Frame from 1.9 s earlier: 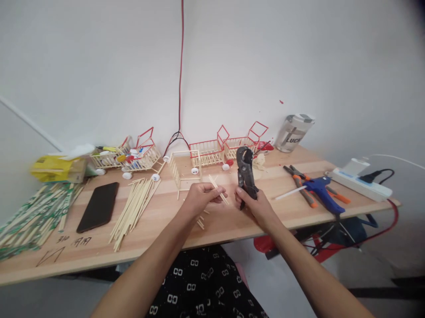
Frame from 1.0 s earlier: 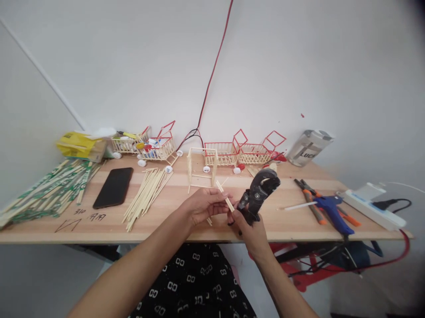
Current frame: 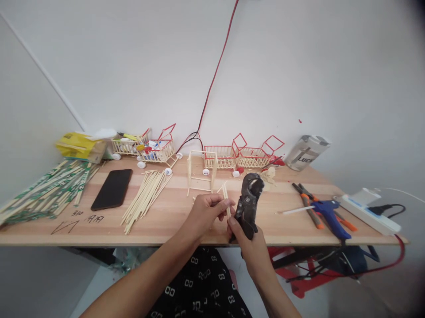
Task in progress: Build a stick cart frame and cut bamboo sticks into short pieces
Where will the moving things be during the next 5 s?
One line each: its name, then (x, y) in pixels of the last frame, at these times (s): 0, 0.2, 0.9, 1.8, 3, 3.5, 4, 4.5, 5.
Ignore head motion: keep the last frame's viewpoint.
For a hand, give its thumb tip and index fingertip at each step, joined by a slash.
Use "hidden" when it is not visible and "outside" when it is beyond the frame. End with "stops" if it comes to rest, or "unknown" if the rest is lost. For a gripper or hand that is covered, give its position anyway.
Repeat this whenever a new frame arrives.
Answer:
black pipe cutter: (248, 205) (252, 214) (249, 222) (249, 222) (252, 224) stops
short bamboo stick pieces: (226, 201) (218, 209) (221, 220) (223, 223) (223, 224) stops
left hand: (235, 200)/(236, 207) (226, 209)/(224, 220) (229, 222)/(223, 236) (231, 224)/(227, 235) (232, 225)/(229, 236) (233, 226)/(234, 233) (233, 227)/(234, 233) (232, 226)/(230, 237) (234, 228)/(235, 234)
right hand: (232, 218)/(232, 231) (256, 226)/(250, 239) (258, 238)/(253, 243) (257, 239)/(263, 252) (259, 239)/(263, 247) (260, 241)/(260, 248) (260, 241)/(261, 250) (261, 242)/(259, 248) (262, 244)/(258, 247)

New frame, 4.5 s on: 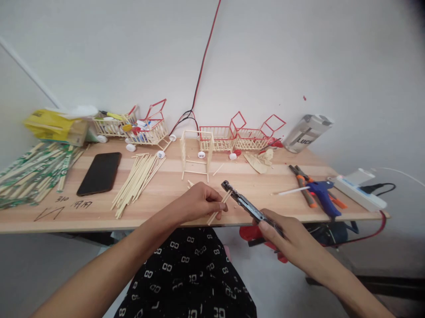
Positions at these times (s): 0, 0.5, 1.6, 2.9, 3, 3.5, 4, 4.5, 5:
black pipe cutter: (249, 208) (249, 208) (249, 207) (246, 193) (245, 194) (252, 192) (247, 194) (244, 199) (248, 202)
short bamboo stick pieces: (219, 208) (220, 208) (221, 209) (222, 194) (222, 195) (208, 189) (199, 190) (216, 184) (224, 191)
left hand: (228, 208)/(225, 218) (229, 210)/(230, 215) (232, 210)/(229, 217) (230, 194)/(229, 200) (229, 194)/(229, 200) (215, 190)/(211, 199) (190, 190)/(196, 190) (213, 185)/(213, 185) (222, 190)/(214, 195)
right hand: (256, 222)/(253, 227) (257, 224)/(253, 226) (254, 220)/(257, 230) (254, 201)/(267, 217) (252, 202)/(267, 217) (253, 199)/(267, 209) (249, 205)/(261, 203) (246, 212)/(259, 203) (249, 218)/(263, 208)

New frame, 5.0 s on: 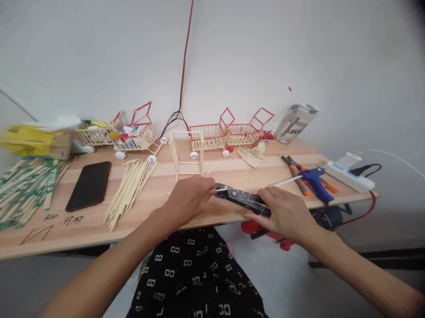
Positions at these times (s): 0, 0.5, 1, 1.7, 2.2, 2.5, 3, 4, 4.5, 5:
black pipe cutter: (243, 199) (242, 203) (254, 185) (247, 171) (249, 171) (249, 171) (250, 172) (229, 161) (222, 166) (224, 168)
short bamboo stick pieces: (218, 190) (217, 188) (206, 179) (173, 180) (145, 181) (123, 182) (135, 187) hidden hidden hidden
long bamboo stick: hidden hidden hidden hidden (129, 172) (131, 185) (144, 169) (217, 174) hidden hidden
left hand: (215, 190)/(209, 196) (215, 189)/(208, 195) (200, 181)/(201, 184) (143, 185)/(140, 188) (130, 173)/(130, 176) (137, 183)/(134, 180) (146, 190)/(149, 191) (222, 183)/(221, 192) (221, 180)/(224, 182) (223, 182)/(222, 185)
right hand: (246, 214)/(258, 202) (246, 217)/(261, 207) (262, 194)/(266, 210) (258, 174)/(234, 183) (261, 176)/(237, 182) (261, 176)/(239, 187) (262, 176)/(238, 187) (220, 174)/(222, 179) (222, 175)/(222, 177) (225, 175)/(223, 176)

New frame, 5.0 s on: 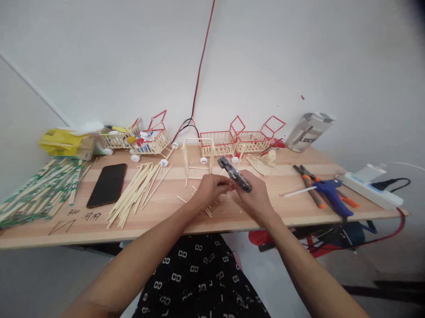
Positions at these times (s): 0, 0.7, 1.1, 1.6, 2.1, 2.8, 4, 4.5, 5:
black pipe cutter: (234, 174) (230, 172) (237, 165) (245, 167) (240, 192) (255, 192) (256, 208) (263, 206) (267, 207)
short bamboo stick pieces: hidden hidden (227, 200) (227, 200) (231, 195) (223, 191) (227, 210) (232, 207) (239, 204)
long bamboo stick: hidden hidden (230, 192) (230, 192) (230, 176) (228, 174) (237, 194) (245, 189) (253, 187)
left hand: (232, 188)/(231, 191) (231, 187)/(230, 191) (239, 198)/(232, 197) (239, 198)/(231, 199) (238, 189)/(230, 189) (234, 190)/(226, 194) (236, 212)/(234, 212) (239, 209)/(238, 214) (242, 211)/(240, 216)
right hand: (234, 182)/(232, 183) (233, 182)/(232, 183) (230, 183)/(237, 190) (237, 182)/(240, 193) (230, 210)/(235, 202) (256, 208)/(249, 207) (267, 216)/(267, 231) (272, 218)/(277, 228) (282, 223)/(274, 229)

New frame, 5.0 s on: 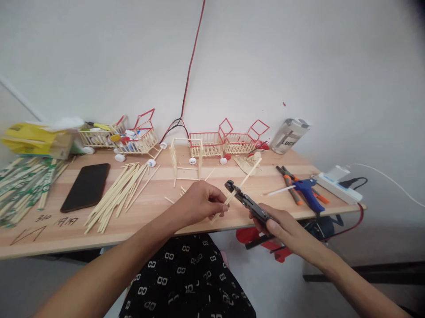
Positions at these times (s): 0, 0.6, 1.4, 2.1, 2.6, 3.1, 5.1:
black pipe cutter: (251, 206) (245, 202) (233, 198) (234, 196) (232, 168) (211, 162) (256, 162)
short bamboo stick pieces: (226, 203) (220, 207) (211, 206) (206, 206) (197, 183) hidden hidden
long bamboo stick: (239, 186) (231, 190) (226, 180) hidden hidden hidden (220, 172)
left hand: (228, 210)/(226, 215) (228, 208)/(226, 210) (219, 207)/(215, 211) (213, 208)/(210, 210) (195, 187)/(193, 191) (185, 191)/(188, 190) (218, 173)/(220, 173)
right hand: (264, 220)/(258, 226) (255, 212)/(257, 221) (240, 205)/(254, 219) (241, 201)/(256, 217) (230, 182)/(232, 185) (210, 178)/(213, 176) (242, 166)/(235, 175)

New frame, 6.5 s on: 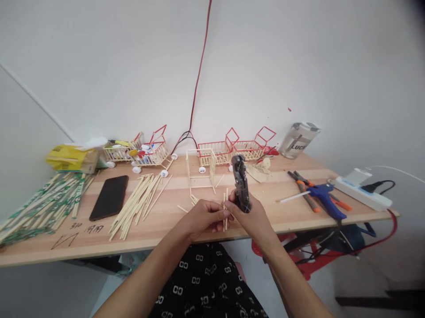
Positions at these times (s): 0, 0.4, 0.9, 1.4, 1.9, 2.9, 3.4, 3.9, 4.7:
black pipe cutter: (241, 183) (248, 182) (242, 186) (230, 183) (234, 183) (247, 175) (245, 177) (263, 218) (259, 215)
short bamboo stick pieces: (224, 211) (232, 206) (232, 202) hidden hidden (232, 201) (228, 208) (228, 210) (230, 216)
long bamboo stick: (226, 208) (235, 203) (235, 199) hidden hidden (236, 195) (231, 202) (230, 208) (232, 214)
left hand: (233, 212)/(230, 224) (238, 209)/(235, 220) (233, 202)/(236, 211) (231, 201)/(233, 207) (230, 201)/(232, 206) (232, 199)/(238, 206) (237, 207)/(233, 217) (235, 215)/(233, 223) (239, 221)/(242, 220)
right hand: (226, 203)/(232, 201) (233, 199)/(236, 194) (238, 195)/(236, 196) (235, 194)/(233, 197) (234, 193)/(233, 195) (237, 191)/(239, 198) (234, 192)/(238, 201) (270, 219)/(263, 237) (267, 224)/(264, 235)

